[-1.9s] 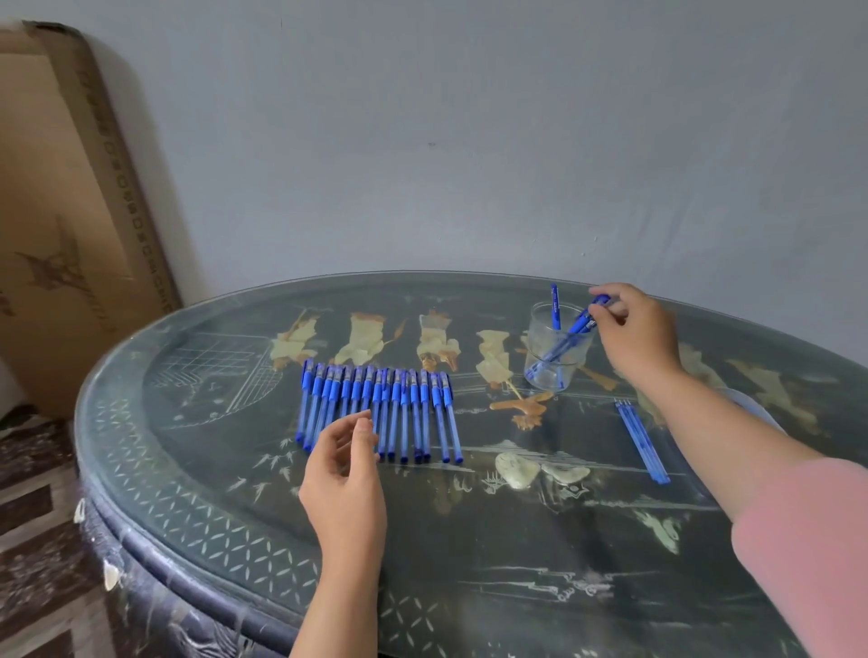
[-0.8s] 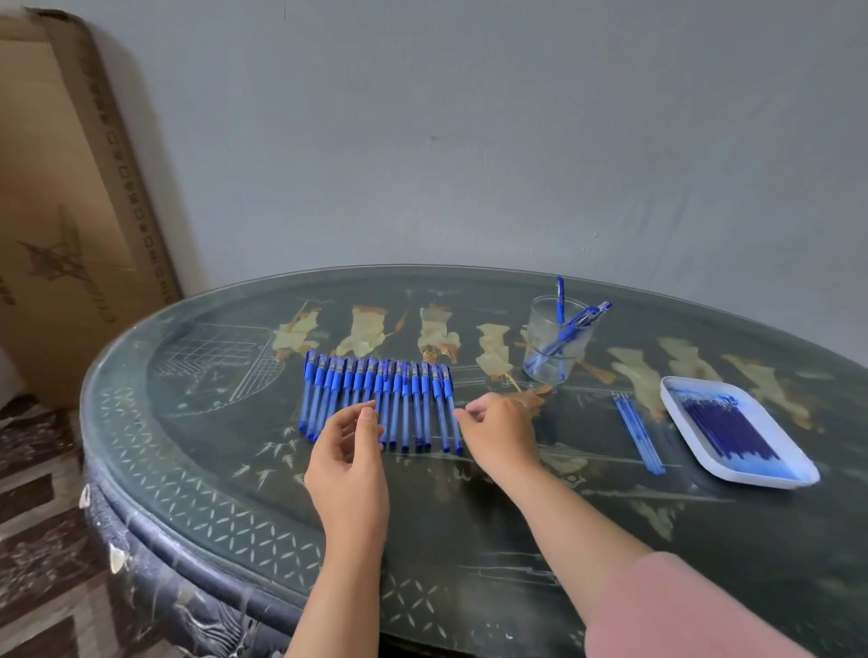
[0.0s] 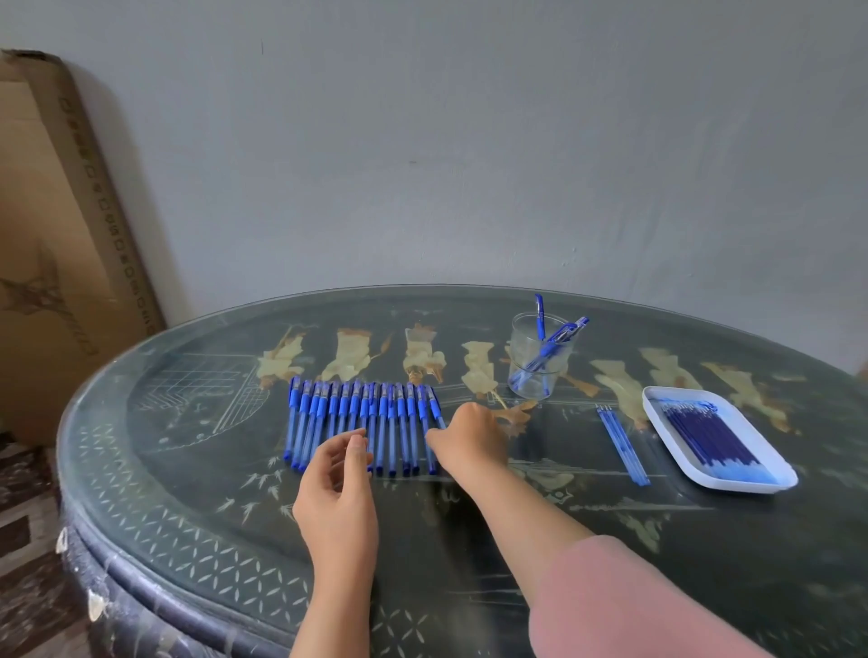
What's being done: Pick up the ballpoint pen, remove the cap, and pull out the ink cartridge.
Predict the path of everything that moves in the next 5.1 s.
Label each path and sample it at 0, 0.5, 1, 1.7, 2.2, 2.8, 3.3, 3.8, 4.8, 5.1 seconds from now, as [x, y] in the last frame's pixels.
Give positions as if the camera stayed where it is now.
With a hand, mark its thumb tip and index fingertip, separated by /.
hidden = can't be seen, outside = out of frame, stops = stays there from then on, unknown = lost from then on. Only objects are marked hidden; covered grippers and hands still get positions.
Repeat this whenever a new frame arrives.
blue ballpoint pen barrel: [442, 425] [476, 408] [515, 508] [563, 514] [569, 510] [564, 523] stops
clear and blue pen cap: [431, 395] [453, 375] [466, 488] [460, 481] [473, 499] hidden hidden hidden hidden hidden
left hand: [351, 441]/[364, 438] [368, 442]/[372, 430] [459, 494]/[455, 481] [443, 480]/[452, 497] [460, 510]/[469, 492] [498, 528]/[504, 509] [494, 494]/[480, 526] [490, 523]/[496, 506] [496, 524]/[495, 481] [516, 528]/[497, 482]
right hand: [439, 435]/[450, 443] [488, 438]/[492, 455] [505, 515]/[505, 491] [518, 501]/[516, 503] [528, 505]/[520, 491] [520, 520]/[512, 507] stops

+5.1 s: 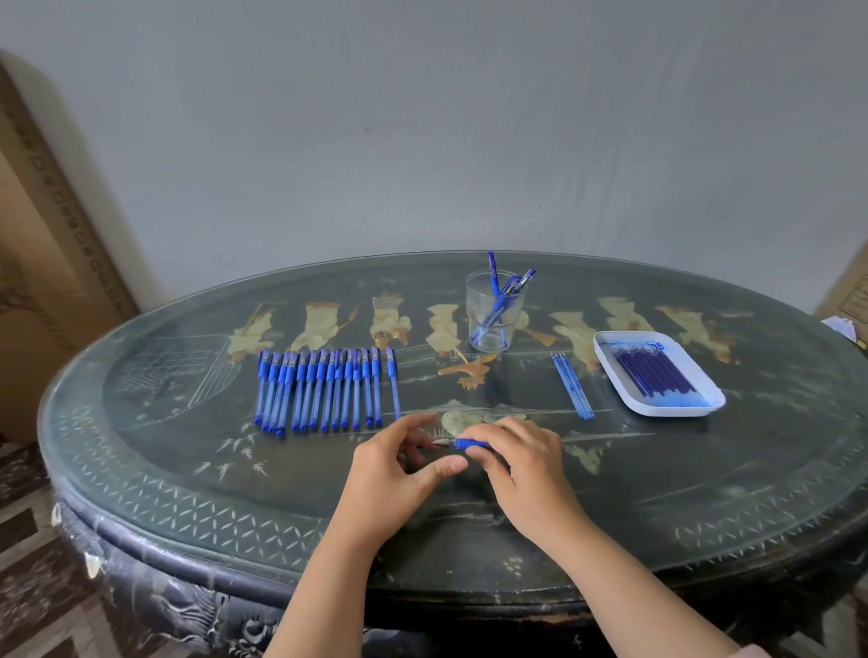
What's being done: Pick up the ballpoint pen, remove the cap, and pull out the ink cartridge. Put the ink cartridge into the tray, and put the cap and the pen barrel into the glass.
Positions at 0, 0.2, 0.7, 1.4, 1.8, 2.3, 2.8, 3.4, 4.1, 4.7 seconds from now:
blue ballpoint pen barrel: [494, 446] [494, 447] [498, 443] [497, 442] [499, 432] [478, 441] [463, 437] [343, 373] [347, 377] [356, 376]
small silver pen tip: [442, 442] [443, 443] [382, 425] [394, 445] stops
pale blue ink cartridge: hidden hidden hidden hidden hidden [498, 374] [491, 345] [574, 378] [566, 378] [567, 382]
left hand: [460, 460]/[445, 423] [447, 448]/[444, 449] [388, 433]/[395, 428] [403, 450]/[394, 431] [436, 447]/[418, 419] [488, 496]/[474, 480] [471, 485]/[460, 467] [369, 400]/[358, 390] [373, 403]/[363, 396] [378, 404]/[368, 396]
right hand: [474, 454]/[464, 441] [473, 453]/[462, 443] [482, 446]/[466, 438] [479, 443]/[468, 434] [486, 407]/[483, 401] [496, 374]/[483, 375] [512, 330]/[500, 315] [561, 340]/[558, 336] [560, 355]/[554, 358] [561, 357]/[556, 364]

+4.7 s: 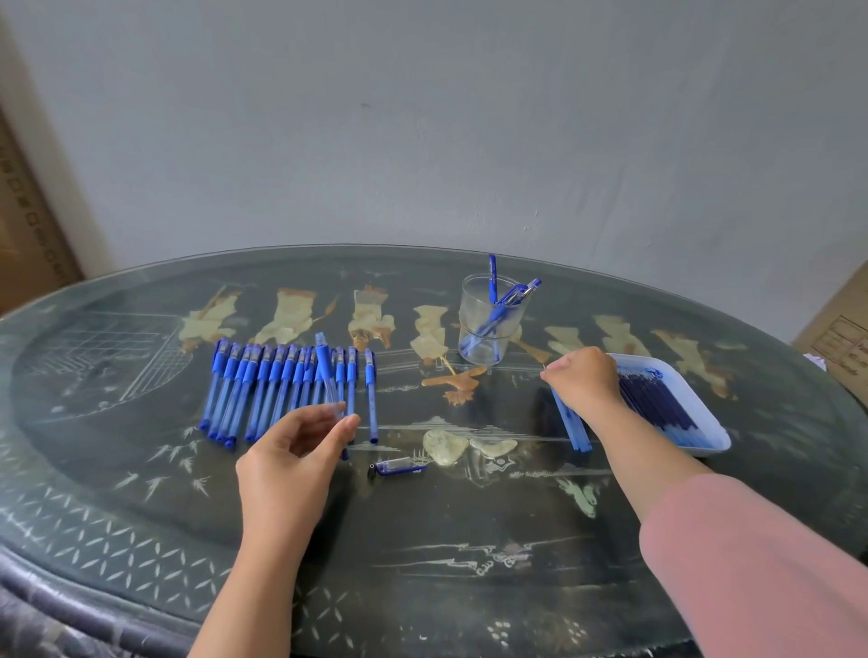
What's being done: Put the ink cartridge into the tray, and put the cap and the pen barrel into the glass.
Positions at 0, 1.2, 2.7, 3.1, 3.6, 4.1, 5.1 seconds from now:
blue ballpoint pen barrel: [330, 385] [338, 391] [360, 433] [364, 431] [365, 430] [354, 428] [353, 420]
small silver pen tip: [372, 469] [372, 469] [372, 469] [372, 469] [372, 469] [372, 469] [387, 358]
dark blue ink cartridge: hidden hidden [425, 314] [413, 313] [414, 312] [360, 360] [362, 372]
left hand: [353, 421]/[342, 411] [362, 427]/[350, 413] [365, 462]/[363, 443] [366, 463]/[363, 445] [366, 464]/[364, 446] [360, 456]/[354, 440] [356, 455]/[350, 433]
right hand: [557, 378]/[551, 385] [659, 410]/[660, 409] [419, 323]/[413, 326] [405, 327]/[403, 333] [408, 324]/[404, 332] [360, 386]/[360, 382] [395, 354]/[387, 355]

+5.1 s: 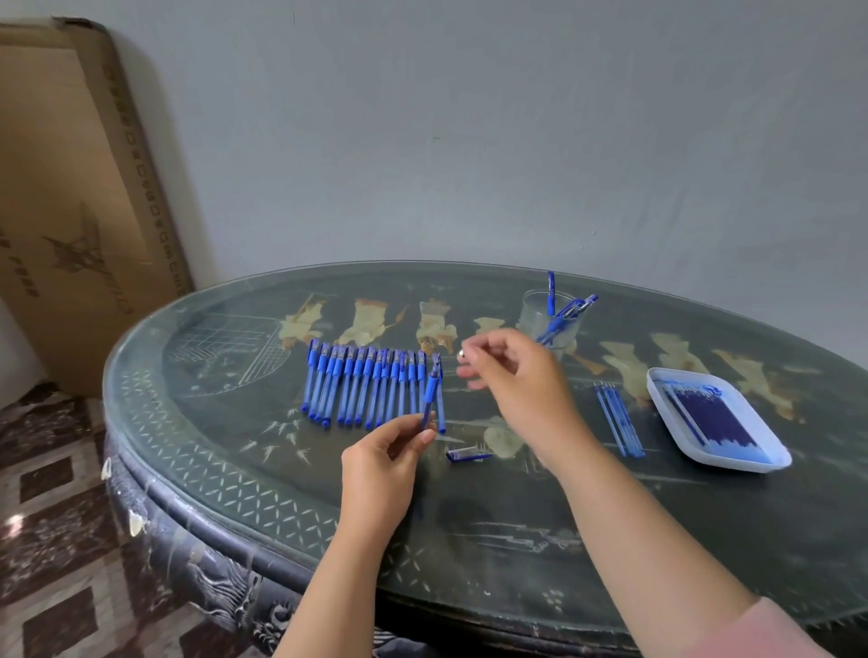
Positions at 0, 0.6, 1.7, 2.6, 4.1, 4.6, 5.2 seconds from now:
blue ballpoint pen barrel: [427, 410] [430, 408] [429, 407] [431, 408] [436, 408] [442, 407] [446, 406]
clear and blue pen cap: [469, 454] [469, 454] [469, 454] [469, 454] [490, 357] [457, 359] [460, 361]
small silver pen tip: [462, 355] [436, 360] [435, 365] [436, 359] [448, 363] hidden hidden
left hand: [429, 439]/[423, 421] [431, 441]/[425, 422] [430, 441]/[428, 425] [431, 441]/[430, 427] [439, 444]/[437, 423] [441, 448]/[440, 429] [444, 448]/[442, 430]
right hand: [469, 352]/[463, 353] [437, 367]/[435, 369] [415, 381]/[440, 342] [432, 369]/[435, 353] [485, 369]/[488, 347] [449, 370]/[455, 364] [450, 373]/[455, 371]

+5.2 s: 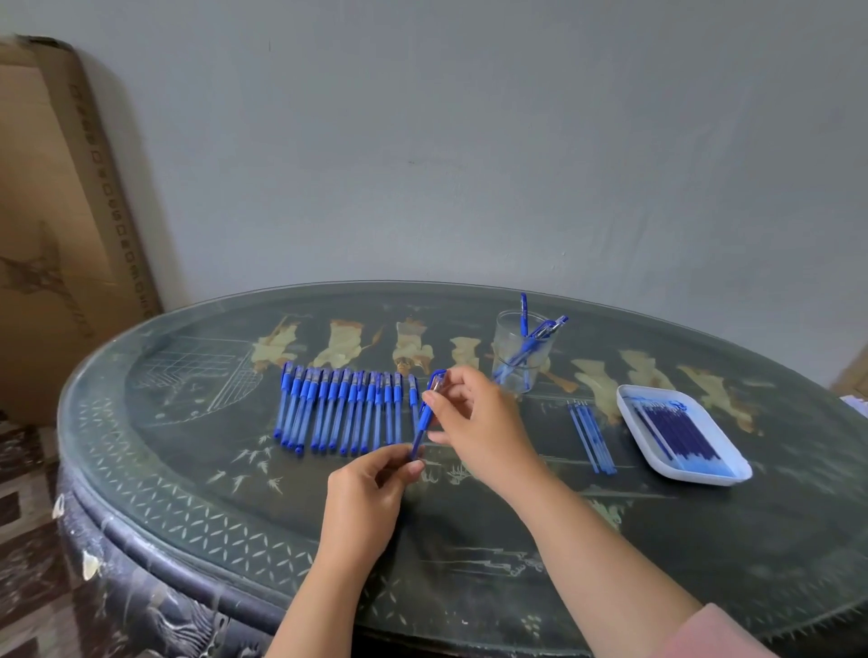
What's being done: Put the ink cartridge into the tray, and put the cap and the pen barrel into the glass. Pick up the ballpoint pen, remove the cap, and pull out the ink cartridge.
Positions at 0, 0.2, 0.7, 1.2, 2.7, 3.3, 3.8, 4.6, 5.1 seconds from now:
blue ballpoint pen barrel: [422, 429] [448, 402] [552, 306] [526, 346] stops
clear and blue pen cap: [435, 384] [478, 361] [589, 277] [550, 322] stops
blue ballpoint pen barrel: [415, 406] [415, 406] [415, 406] [415, 406] [459, 410] [532, 504] [539, 508] [537, 516] [567, 497]
clear and blue pen cap: [412, 383] [412, 383] [412, 383] [412, 383] [427, 388] [473, 494] [481, 500] [478, 506] [451, 473]
left hand: [420, 472]/[418, 453] [417, 449]/[415, 438] [351, 418]/[357, 414] [354, 417]/[360, 413] [376, 427]/[375, 418] [464, 508]/[470, 490] [487, 521]/[493, 498] [481, 503]/[482, 515] [451, 480]/[448, 476]
right hand: [426, 397]/[431, 394] [466, 369]/[473, 364] [578, 283]/[594, 275] [544, 312]/[538, 313] [484, 433]/[480, 435] [551, 508]/[545, 507] [519, 506]/[506, 502] [515, 512]/[511, 509] [543, 494]/[533, 490]

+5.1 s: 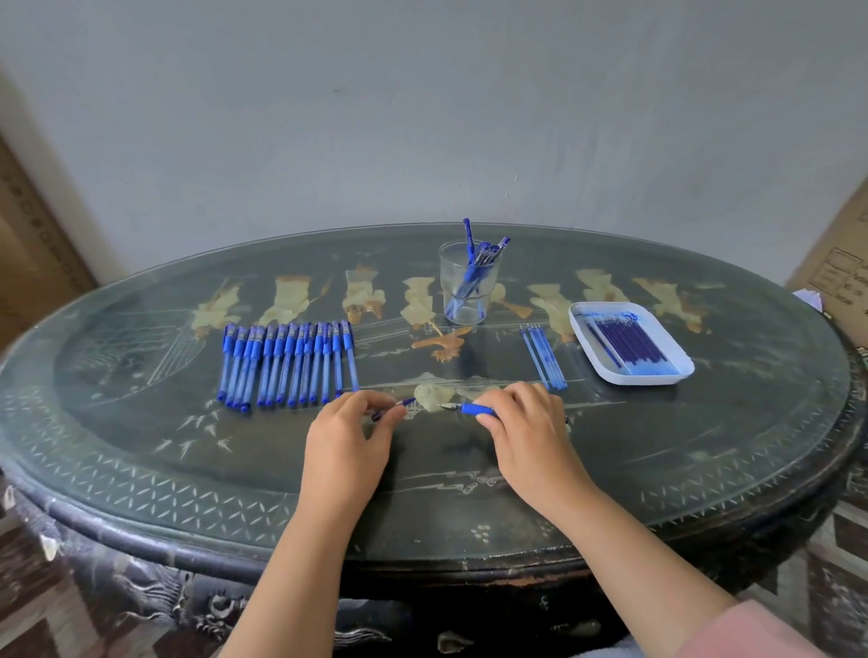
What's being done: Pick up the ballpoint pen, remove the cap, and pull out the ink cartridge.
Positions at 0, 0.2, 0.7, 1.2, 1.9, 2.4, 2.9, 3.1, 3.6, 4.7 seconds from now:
blue ballpoint pen barrel: [499, 412] [496, 418] [481, 426] [483, 421] [484, 419] [484, 420] [485, 416] [486, 416] [488, 416] [439, 401]
small silver pen tip: [450, 407] [446, 414] [433, 425] [433, 418] [433, 417] [433, 416] [410, 409] [396, 407] hidden hidden
left hand: [399, 415]/[395, 412] [396, 424]/[390, 415] [436, 434]/[435, 423] [444, 432]/[436, 411] [457, 439]/[431, 393] [446, 441]/[434, 397] [411, 412]/[413, 416] [391, 419]/[404, 413] [397, 432]/[404, 407] [440, 422]/[437, 409]
right hand: [490, 416]/[483, 414] [482, 422]/[478, 419] [469, 425]/[463, 421] [471, 424]/[464, 416] [472, 422]/[465, 414] [471, 421]/[465, 415] [475, 419]/[468, 415] [476, 418]/[469, 415] [476, 419]/[469, 416] [445, 358]/[439, 356]

